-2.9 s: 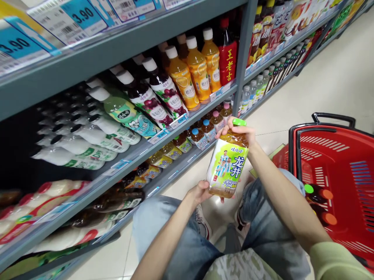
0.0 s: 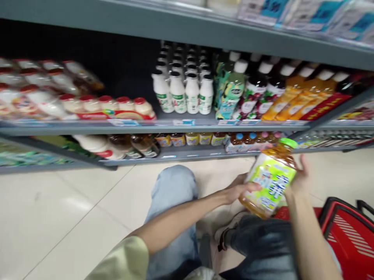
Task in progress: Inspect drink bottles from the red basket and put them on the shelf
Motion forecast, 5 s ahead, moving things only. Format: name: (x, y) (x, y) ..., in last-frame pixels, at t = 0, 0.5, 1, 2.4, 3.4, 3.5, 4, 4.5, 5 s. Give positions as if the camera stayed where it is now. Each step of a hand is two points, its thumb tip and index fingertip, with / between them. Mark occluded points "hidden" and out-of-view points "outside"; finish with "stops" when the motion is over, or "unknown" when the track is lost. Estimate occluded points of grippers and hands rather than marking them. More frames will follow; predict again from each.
green-capped Longjing tea bottle: (270, 180) (272, 167) (275, 171) (279, 168) (277, 163) (275, 164) (275, 159) (269, 167) (280, 168)
left hand: (263, 188)/(268, 183) (266, 172)/(265, 175) (271, 176)/(268, 177) (274, 172)/(271, 176) (279, 178)/(267, 163) (277, 183)/(265, 161) (271, 183)/(264, 157) (257, 172)/(264, 177) (273, 180)/(267, 174)
right hand: (300, 153)/(281, 153) (285, 147)/(278, 146) (288, 153)/(281, 152) (291, 151)/(284, 151) (291, 150)/(289, 148) (289, 150)/(288, 149) (298, 150)/(287, 148) (296, 147)/(274, 147) (304, 148)/(291, 148)

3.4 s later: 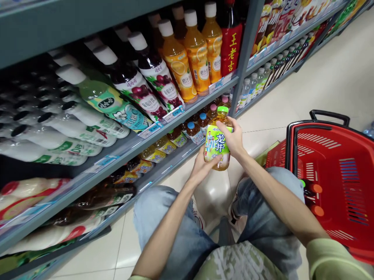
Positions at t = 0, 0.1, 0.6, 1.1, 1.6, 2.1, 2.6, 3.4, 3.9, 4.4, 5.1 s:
green-capped Longjing tea bottle: (218, 141) (218, 141) (212, 140) (202, 158) (210, 153) (216, 156) (219, 158) (218, 159) (217, 158) (218, 157) (220, 154)
left hand: (223, 156)/(214, 143) (226, 159)/(212, 143) (220, 165)/(205, 142) (190, 173)/(211, 164) (204, 172)/(210, 160) (215, 174)/(219, 159) (219, 176)/(223, 161) (218, 177)/(222, 160) (219, 179)/(219, 158) (218, 176)/(218, 158) (217, 171)/(214, 151)
right hand: (218, 122)/(222, 118) (218, 123)/(224, 118) (221, 120)/(219, 120) (205, 126)/(198, 132) (211, 123)/(211, 124) (218, 124)/(218, 130) (219, 128)/(222, 135) (219, 127)/(220, 132) (219, 127)/(217, 131) (216, 127)/(214, 130) (223, 121)/(220, 124)

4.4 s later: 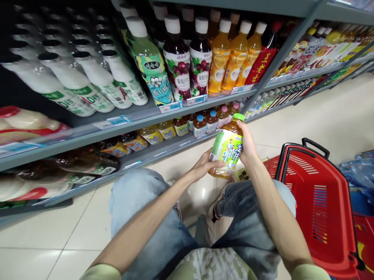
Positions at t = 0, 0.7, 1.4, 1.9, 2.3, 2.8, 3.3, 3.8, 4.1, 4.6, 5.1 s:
green-capped Longjing tea bottle: (228, 148) (232, 145) (238, 142) (230, 149) (230, 148) (227, 146) (223, 150) (192, 150) (187, 154) (179, 140) (185, 130)
left hand: (226, 164)/(225, 151) (228, 158)/(224, 143) (234, 166)/(224, 136) (206, 145)/(217, 145) (208, 143)/(219, 144) (210, 151)/(213, 136) (216, 168)/(215, 139) (197, 158)/(199, 136) (188, 159)/(190, 151) (182, 146)/(180, 133) (188, 135)/(185, 125)
right hand: (237, 121)/(230, 124) (245, 117)/(238, 121) (261, 115)/(253, 116) (254, 115)/(250, 120) (249, 116)/(250, 122) (246, 117)/(242, 120) (229, 128)/(229, 130) (191, 150)/(190, 146) (185, 156)/(184, 150) (180, 193)/(176, 186) (188, 194)/(183, 185)

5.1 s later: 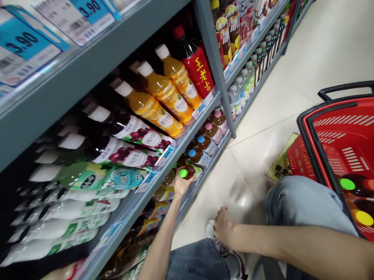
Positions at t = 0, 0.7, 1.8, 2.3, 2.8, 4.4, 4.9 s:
left hand: (193, 176)/(185, 168) (193, 177)/(186, 164) (200, 197)/(199, 180) (202, 217)/(201, 201) (205, 200)/(203, 186) (213, 209)/(211, 194) (210, 212)/(208, 197)
right hand: (226, 245)/(217, 234) (229, 249)/(221, 241) (222, 236)/(216, 228) (223, 253)/(218, 232) outside unknown

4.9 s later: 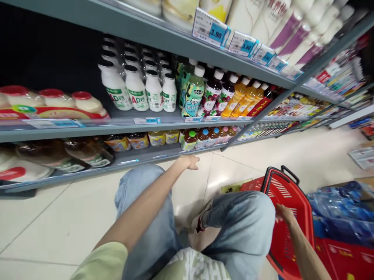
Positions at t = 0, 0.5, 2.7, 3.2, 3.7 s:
green-capped Longjing tea bottle: hidden (311, 189) (224, 153) stops
left hand: (197, 170)/(198, 163) (200, 168)/(199, 159) (217, 149)/(220, 155) unknown
right hand: (282, 210)/(279, 210) (343, 189)/(339, 187) (228, 140)/(226, 142) (227, 139)/(225, 141) (225, 140)/(222, 143)

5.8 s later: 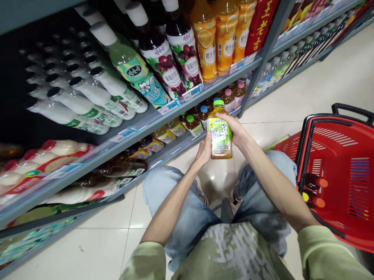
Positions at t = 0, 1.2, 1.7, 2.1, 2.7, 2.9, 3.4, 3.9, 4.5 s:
green-capped Longjing tea bottle: (220, 131) (221, 132) (222, 132) (221, 132) (224, 129) (227, 126) (219, 123) (209, 142) (215, 141)
left hand: (209, 132)/(217, 133) (209, 132)/(217, 133) (209, 131)/(218, 133) (210, 131)/(219, 134) (211, 132)/(210, 122) (219, 135)/(215, 123) (221, 147)/(204, 123) (199, 164)/(209, 152) (206, 151)/(215, 147)
right hand: (215, 115)/(218, 117) (215, 115)/(218, 117) (217, 115)/(220, 117) (217, 114)/(219, 117) (223, 111)/(229, 113) (227, 109)/(234, 112) (220, 106)/(227, 109) unknown

